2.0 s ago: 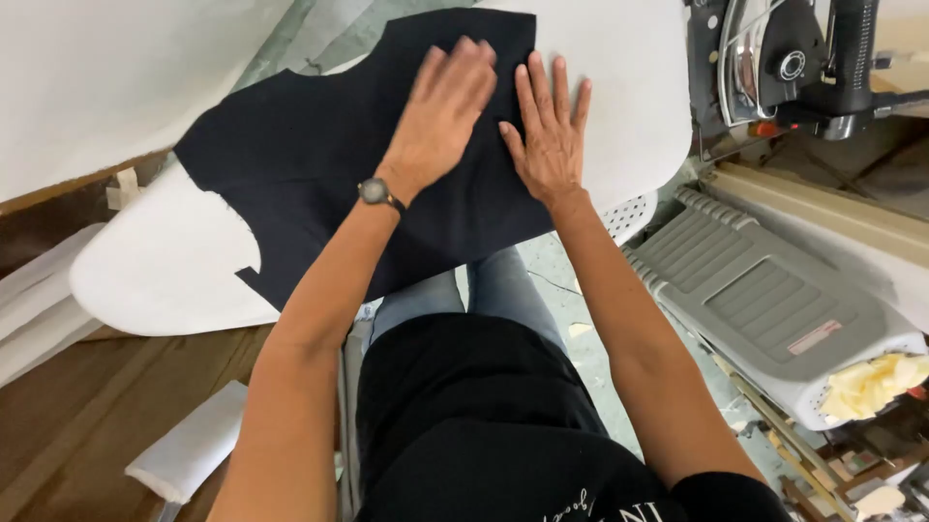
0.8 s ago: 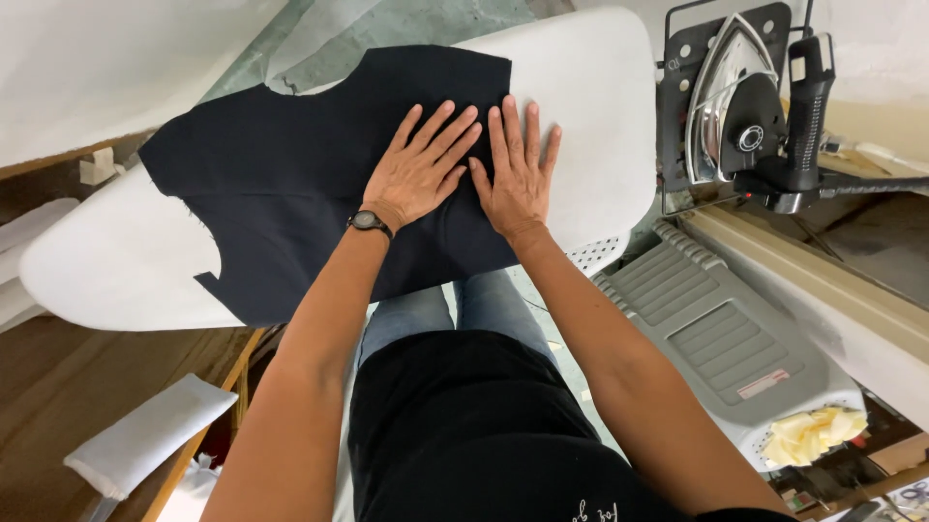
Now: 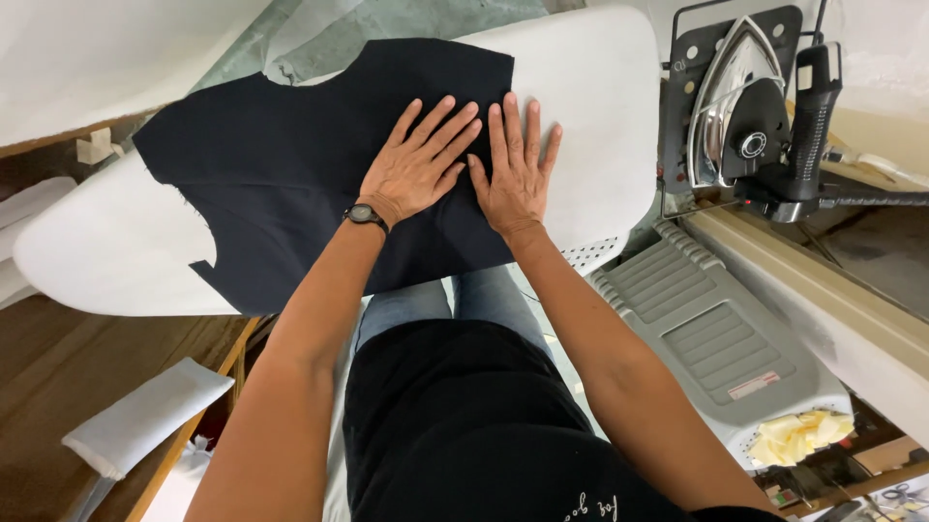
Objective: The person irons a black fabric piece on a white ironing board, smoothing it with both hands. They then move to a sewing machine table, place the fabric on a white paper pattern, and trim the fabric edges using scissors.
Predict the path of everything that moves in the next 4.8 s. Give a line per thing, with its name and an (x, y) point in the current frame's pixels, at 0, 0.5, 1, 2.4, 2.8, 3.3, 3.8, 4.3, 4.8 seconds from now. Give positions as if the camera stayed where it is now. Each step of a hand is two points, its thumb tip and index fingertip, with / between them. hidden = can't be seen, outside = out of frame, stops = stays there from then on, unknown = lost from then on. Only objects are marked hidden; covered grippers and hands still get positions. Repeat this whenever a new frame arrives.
black fabric piece: (341, 180) (341, 180) (341, 180) (349, 183) (359, 185) (355, 192) stops
left hand: (466, 163)/(486, 122) (462, 165)/(483, 127) (462, 167)/(481, 128) (463, 167)/(480, 124) (470, 184)/(489, 142) (467, 181)/(484, 136) (467, 176)/(480, 130) (434, 105)/(430, 77) (466, 160)/(476, 128)
right hand: (468, 151)/(493, 104) (507, 181)/(542, 136) (489, 273)/(507, 258) (510, 278)/(517, 285) (515, 287)/(529, 303) (469, 217)/(481, 161) (474, 184)/(486, 132) (478, 182)/(488, 134) (484, 189)/(493, 137)

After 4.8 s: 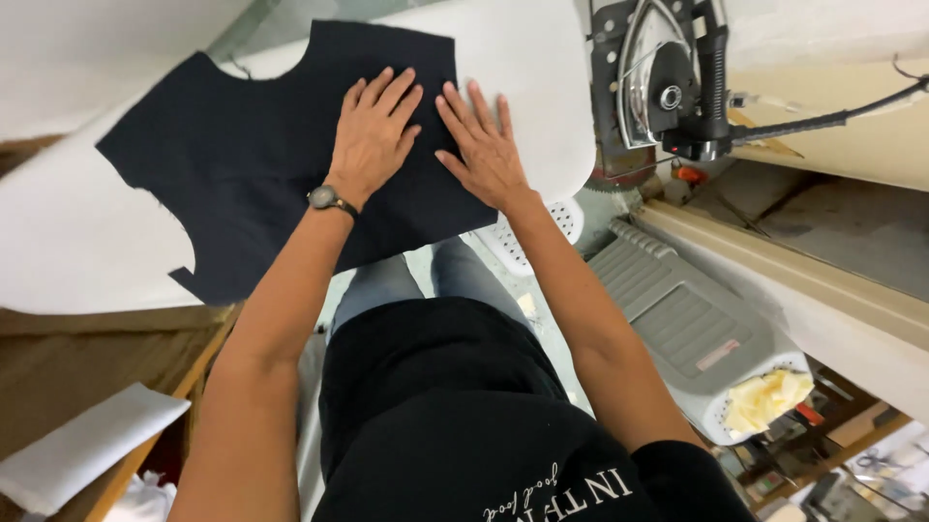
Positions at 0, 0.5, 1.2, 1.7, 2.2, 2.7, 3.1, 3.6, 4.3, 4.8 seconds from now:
steel steam iron with black handle: (674, 84) (672, 86) (661, 104) (529, 136) (479, 120) (468, 108) (462, 102) (468, 106) (460, 110) (457, 109)
left hand: (414, 123)/(421, 88) (411, 134)/(417, 92) (416, 122)/(419, 81) (414, 142)/(401, 57) (411, 143)/(389, 55) (357, 135)/(373, 91) (416, 178)/(402, 138) (405, 185)/(390, 141) (366, 209)/(352, 180) (370, 241)/(364, 259)
right hand: (434, 150)/(438, 98) (677, 43)/(724, 40) (672, 54)/(697, 84) (519, 147)/(540, 122) (476, 145)/(506, 117) (463, 131)/(482, 102) (454, 124)/(478, 97) (467, 128)/(472, 94) (442, 123)/(473, 90) (443, 115)/(487, 85)

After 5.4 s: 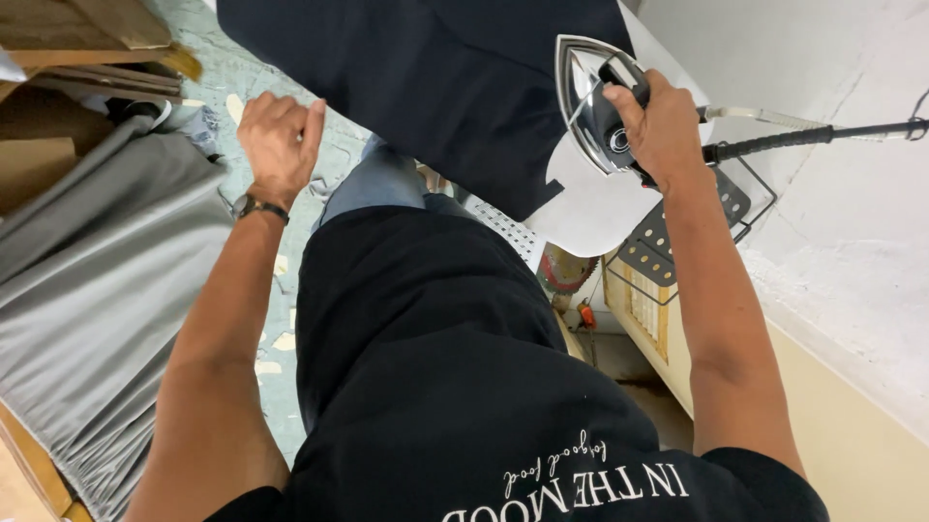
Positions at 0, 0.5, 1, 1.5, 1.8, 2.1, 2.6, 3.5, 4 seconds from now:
steel steam iron with black handle: (614, 107) (612, 105) (621, 112) (641, 150) (638, 175) (580, 134) (567, 121) (547, 96) (534, 82)
left hand: (319, 98)/(303, 138) (392, 123)/(372, 131) (475, 87)/(498, 71) (466, 84)/(496, 72) (464, 89)/(498, 74) (459, 89)/(496, 73) (461, 90)/(495, 72) (428, 75)/(448, 19) (420, 72)/outside
right hand: (609, 89)/(638, 109) (613, 79)/(640, 100) (624, 87)/(657, 89) (663, 124)/(674, 161) (656, 154)/(662, 189) (571, 143)/(607, 151) (557, 121)/(592, 136) (530, 106)/(564, 105) (515, 91)/(554, 93)

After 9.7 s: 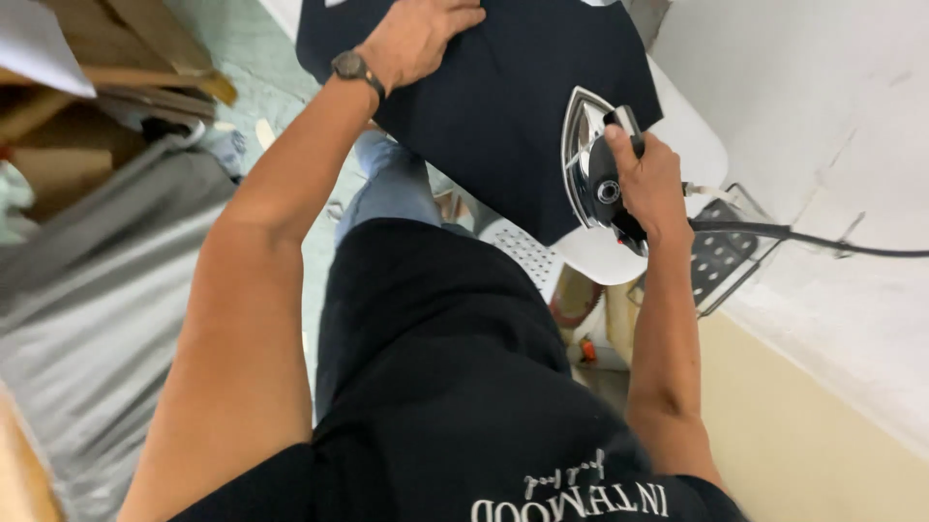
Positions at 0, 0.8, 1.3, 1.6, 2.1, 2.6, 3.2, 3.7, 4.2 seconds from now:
steel steam iron with black handle: (604, 164) (469, 113) (469, 102) (476, 106) (480, 99) (483, 71) (480, 62) (481, 38) (482, 38)
left hand: (446, 23)/(480, 11) (361, 30)/outside outside (430, 11)/outside (429, 14)/outside (436, 1)/outside outside outside outside
right hand: (610, 125)/(636, 168) (460, 103)/(480, 140) (449, 92)/(477, 128) (454, 96)/(482, 134) (458, 90)/(488, 126) (464, 60)/(491, 107) (455, 52)/(495, 90) (460, 26)/(494, 69) (465, 20)/(498, 71)

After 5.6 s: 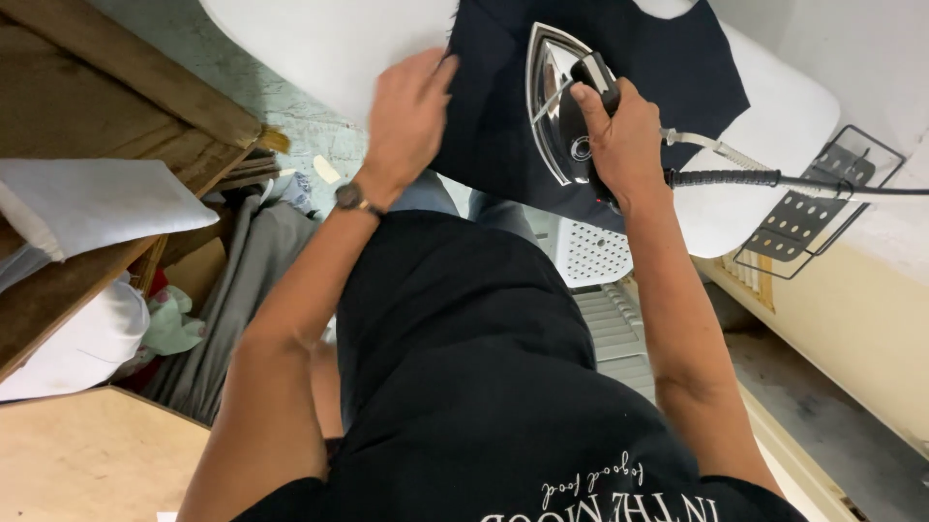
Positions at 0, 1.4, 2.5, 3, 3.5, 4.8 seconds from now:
steel steam iron with black handle: (578, 110) (631, 201) (540, 92) (527, 79) (516, 69) (498, 41)
left hand: (438, 89)/(449, 60) (483, 60)/(492, 17) (461, 56)/outside (457, 55)/outside (449, 63)/outside (416, 121)/(387, 48)
right hand: (578, 86)/(606, 120) (634, 195)/(651, 224) (518, 88)/(555, 115) (507, 65)/(541, 95) (496, 50)/(527, 77) (473, 11)/(525, 45)

